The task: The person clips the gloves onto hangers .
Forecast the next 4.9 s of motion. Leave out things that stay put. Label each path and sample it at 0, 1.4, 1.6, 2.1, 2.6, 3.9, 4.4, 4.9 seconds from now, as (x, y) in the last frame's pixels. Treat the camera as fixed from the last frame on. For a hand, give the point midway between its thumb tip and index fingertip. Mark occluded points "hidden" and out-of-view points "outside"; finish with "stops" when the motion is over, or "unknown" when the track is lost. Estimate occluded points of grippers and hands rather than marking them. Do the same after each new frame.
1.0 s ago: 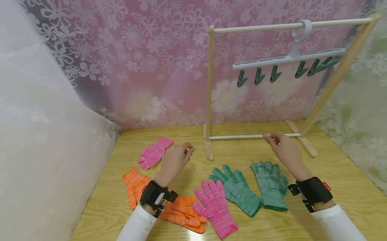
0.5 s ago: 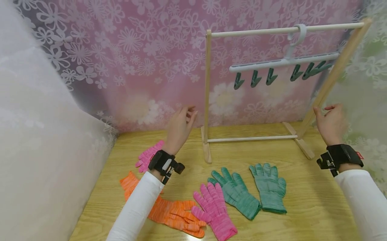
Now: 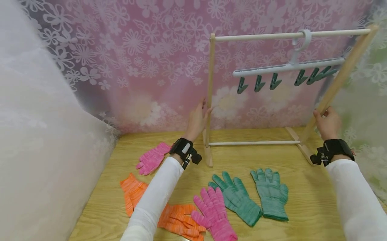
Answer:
wooden rack with white rails: (270, 91) (261, 92) (257, 91) (248, 93) (237, 93) (224, 97) stops
white hanger with green clips: (292, 66) (279, 69) (275, 69) (267, 70) (253, 71) (240, 73) stops
left hand: (211, 102) (202, 108) (199, 108) (191, 109) (182, 109) (168, 115) (166, 118) (165, 119)
right hand: (319, 110) (307, 112) (304, 112) (297, 114) (287, 114) (277, 116) stops

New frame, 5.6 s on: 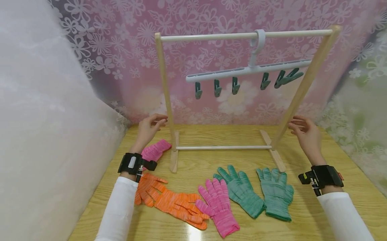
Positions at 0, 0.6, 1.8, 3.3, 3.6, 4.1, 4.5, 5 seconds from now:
pink knit glove: (155, 151) (155, 151) (152, 151) (159, 166) (161, 167) (159, 162) (165, 155) (181, 148)
left hand: (169, 119) (159, 118) (165, 157) (161, 154) (163, 158) (160, 144) (166, 135) (182, 131)
right hand: (293, 120) (275, 110) (199, 87) (204, 93) stops

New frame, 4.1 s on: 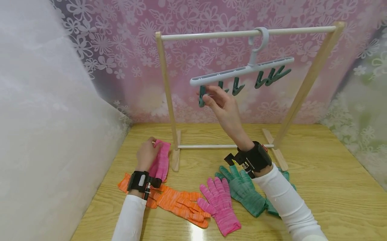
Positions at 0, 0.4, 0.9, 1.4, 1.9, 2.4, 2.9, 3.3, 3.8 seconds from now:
pink knit glove: (160, 161) (166, 153) (182, 147) (195, 141) (201, 130) (201, 128) (201, 127) (199, 126) (196, 125)
left hand: (162, 142) (168, 134) (183, 130) (195, 123) (198, 112) (197, 108) (196, 104) (194, 104) (192, 105)
right hand: (205, 93) (206, 92) (205, 92) (203, 92) (204, 91) (203, 91) (202, 92) (201, 93) (202, 101)

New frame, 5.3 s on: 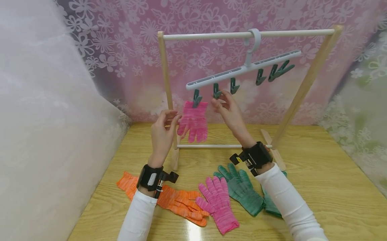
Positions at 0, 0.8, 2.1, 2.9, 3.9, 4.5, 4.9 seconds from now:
orange knit glove: (132, 187) (132, 187) (145, 185) (157, 176) (162, 172) stops
left hand: (181, 114) (146, 137) (144, 181) (158, 171) (169, 157) (164, 156) (165, 157)
right hand: (219, 95) (219, 87) (217, 88) (216, 89) stops

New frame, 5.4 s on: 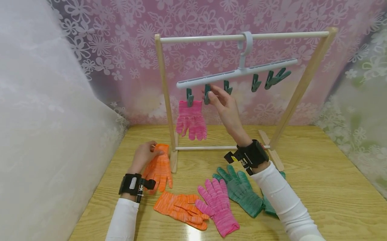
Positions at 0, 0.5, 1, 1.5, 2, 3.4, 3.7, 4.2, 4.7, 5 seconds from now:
orange knit glove: (159, 167) (164, 163) (177, 157) (188, 158) (199, 137) (206, 126) (206, 124) (203, 122) (205, 123) (206, 121)
left hand: (164, 148) (171, 145) (181, 140) (195, 137) (203, 121) (203, 106) (203, 104) (201, 101) (203, 103) (203, 108)
right hand: (210, 90) (210, 91) (210, 91) (209, 91) (208, 90) (206, 89) (206, 89) (207, 93) (210, 96) (211, 99)

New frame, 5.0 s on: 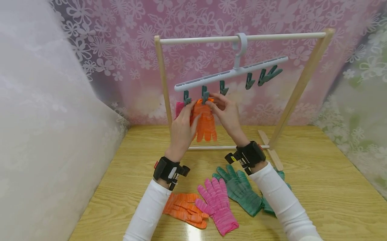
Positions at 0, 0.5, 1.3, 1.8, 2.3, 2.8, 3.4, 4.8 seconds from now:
orange knit glove: (183, 208) (183, 208) (183, 208) (183, 208) (185, 208) (187, 205) (188, 197) (194, 176)
left hand: (202, 108) (199, 112) (188, 132) (181, 161) (180, 199) (184, 198) (195, 191) (195, 159)
right hand: (210, 99) (220, 100) (227, 85) (225, 85) stops

